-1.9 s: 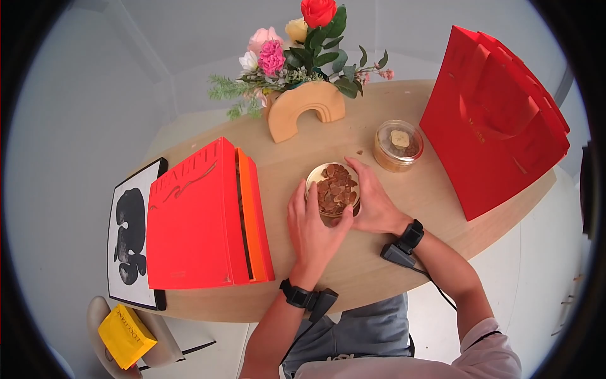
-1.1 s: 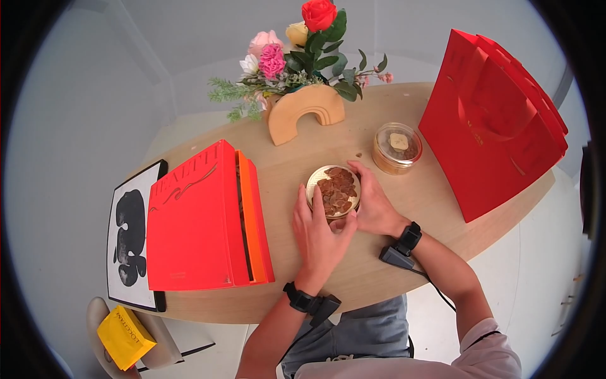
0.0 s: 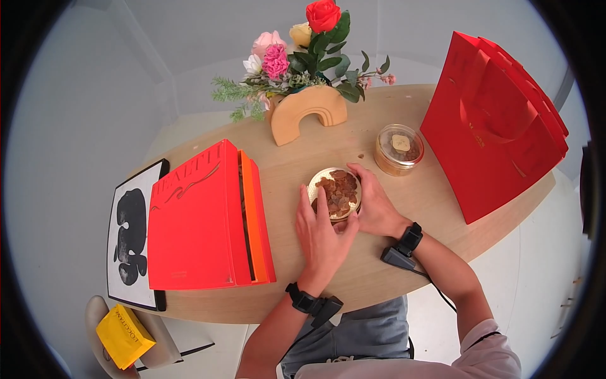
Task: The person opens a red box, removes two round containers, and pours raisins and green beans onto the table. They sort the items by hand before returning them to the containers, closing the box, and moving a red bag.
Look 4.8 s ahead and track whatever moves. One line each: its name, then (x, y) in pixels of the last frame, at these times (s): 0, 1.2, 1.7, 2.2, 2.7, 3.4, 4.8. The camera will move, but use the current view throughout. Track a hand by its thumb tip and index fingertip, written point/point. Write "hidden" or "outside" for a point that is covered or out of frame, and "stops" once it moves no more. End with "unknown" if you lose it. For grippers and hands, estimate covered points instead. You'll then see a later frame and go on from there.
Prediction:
brown raisins: (338, 193) (348, 193) (348, 188) (351, 197) (348, 202) (349, 207) (347, 200)
left hand: (352, 215)/(317, 186) (355, 204)/(345, 178) (356, 202)/(351, 181) (356, 203)/(351, 182) (355, 206)/(351, 185) (356, 206)/(352, 187) (355, 206)/(344, 178)
right hand: (337, 227)/(351, 164) (345, 211)/(349, 167) stops

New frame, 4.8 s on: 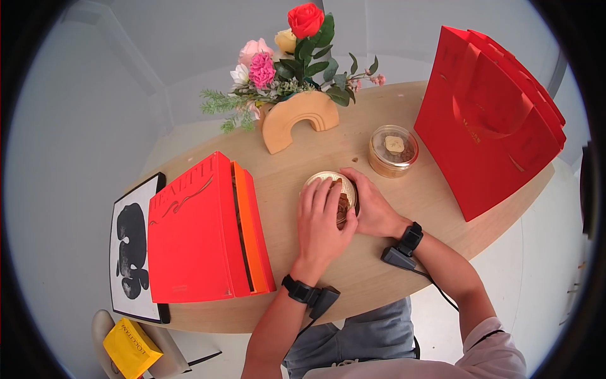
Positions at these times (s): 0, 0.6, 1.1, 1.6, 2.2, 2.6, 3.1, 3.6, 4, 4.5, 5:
round gold container with gold insert: (333, 194) (335, 188) (339, 185) (334, 187) (334, 185) (335, 185) (335, 185) (337, 184) (337, 185) (340, 180) (340, 181)
brown raisins: (342, 206) (333, 193) (321, 191) (313, 195) (312, 193) (308, 189) (305, 191) (322, 199) (307, 193) (323, 204) (328, 206)
left hand: (350, 211)/(337, 184) (340, 198)/(316, 172) (301, 183)/(306, 165) (296, 178)/(306, 167) (293, 177)/(302, 168) (315, 176)/(307, 169) (314, 180)/(306, 171) (312, 180)/(305, 172) (315, 182)/(307, 172) (322, 185)/(307, 172) (319, 188)/(309, 175)
right hand: (341, 220)/(345, 168) (335, 221)/(349, 161) (334, 218)/(349, 155) (331, 218)/(338, 165) (337, 211)/(333, 175) (340, 210)/(334, 174) (338, 211)/(336, 172) (338, 211)/(339, 171) (338, 211)/(340, 171) (341, 207)/(346, 166) (341, 208)/(345, 166)

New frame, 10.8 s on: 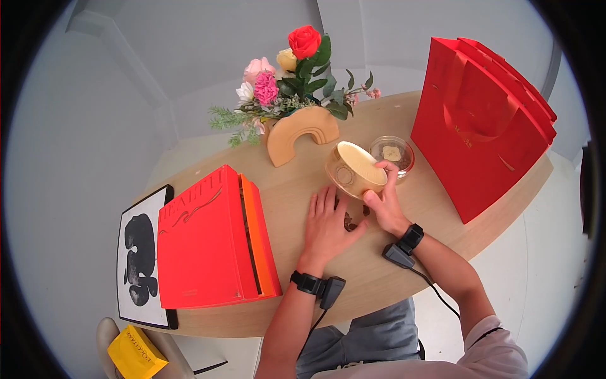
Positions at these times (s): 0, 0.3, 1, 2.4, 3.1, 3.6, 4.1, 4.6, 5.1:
round gold container with gold insert: (356, 171) (353, 173) (332, 165) (321, 166) (315, 180) (291, 187) stops
round gold container with white lining: (394, 162) (394, 162) (394, 162) (394, 162) (394, 162) (394, 162) (384, 166) (358, 170) (347, 174)
clear lid with gold label: (392, 153) (392, 153) (392, 153) (392, 153) (392, 153) (392, 153) (390, 153) (363, 158) (358, 155)
left hand: (364, 221)/(345, 192) (368, 218)/(359, 199) (358, 230)/(359, 211) (356, 231)/(356, 208) (357, 232)/(360, 219) (359, 233)/(359, 220) (356, 229)/(354, 211) (366, 234)/(368, 216) (357, 224)/(358, 211)
right hand: (359, 195)/(375, 165) (358, 194)/(374, 164) (328, 188)/(355, 156) (320, 190)/(342, 155) (319, 205)/(333, 159) (334, 180)/(336, 164) (387, 148)/(402, 135) (362, 161)/(377, 143) (349, 176)/(370, 142)

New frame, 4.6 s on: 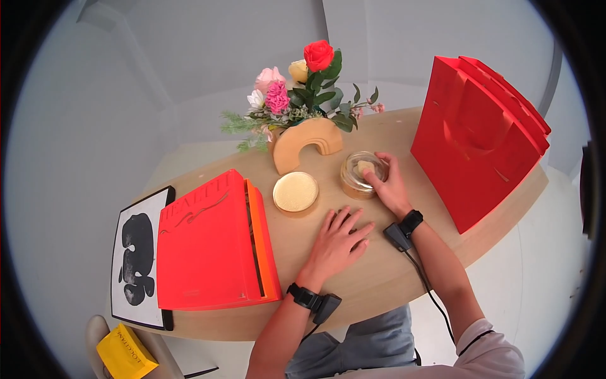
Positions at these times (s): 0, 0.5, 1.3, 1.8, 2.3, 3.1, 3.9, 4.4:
round gold container with white lining: (361, 180) (352, 183) (352, 183) (352, 183) (352, 183) (354, 182) (333, 211) (331, 215)
clear lid with gold label: (365, 169) (362, 166) (397, 160) (395, 161) (395, 164) stops
clear lid with gold label: hidden (352, 175) (352, 175) (352, 175) (352, 175) (355, 175) (335, 202) (346, 191)
green beans: hidden hidden (363, 176) (363, 176) (363, 176) (364, 179) (344, 206) (343, 207)
left hand: (366, 241)/(369, 225) (358, 232)/(359, 220) (365, 243)/(362, 220) (361, 239)/(362, 225) (361, 239)/(363, 228) (355, 228)/(342, 206) (358, 229)/(305, 196) (361, 228)/(308, 197)
right hand: (365, 172)/(379, 156) (352, 186)/(372, 154) (384, 168)/(408, 153) (383, 171)/(407, 154) (386, 174)/(407, 152) (348, 200)/(368, 158) (346, 235)/(342, 176) (363, 220)/(351, 167)

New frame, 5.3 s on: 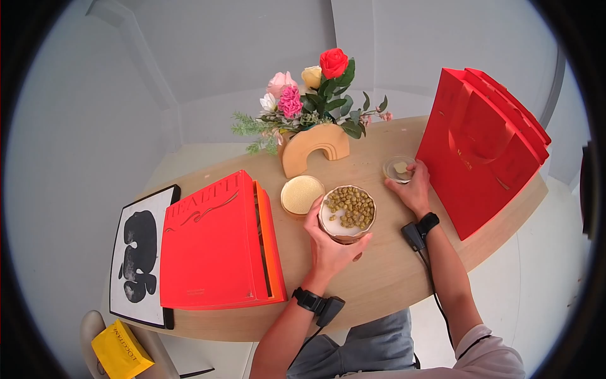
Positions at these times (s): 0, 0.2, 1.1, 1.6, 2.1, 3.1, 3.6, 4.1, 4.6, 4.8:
round gold container with white lining: (347, 214) (346, 214) (355, 207) (370, 186) (367, 186) (362, 188) (357, 190) (356, 193) (351, 201) (354, 195)
green beans: (351, 207) (351, 206) (360, 201) (374, 183) (368, 191) (359, 202) (356, 222) stops
left hand: (368, 233)/(320, 204) (368, 233)/(320, 204) (369, 237)/(327, 202) (371, 248)/(342, 210) (367, 245)/(345, 213) (369, 234)/(335, 194) (368, 234)/(337, 194) (368, 234)/(338, 196) (369, 234)/(344, 201) (368, 235)/(345, 200)
right hand: (389, 181)/(411, 165) (390, 180)/(412, 161) (372, 183)/(354, 190) (390, 169)/(376, 175) (387, 171)/(380, 175) (373, 188)/(375, 172) (364, 201)/(367, 176) (361, 210)/(362, 183) (359, 220)/(360, 191) (362, 213)/(364, 187)

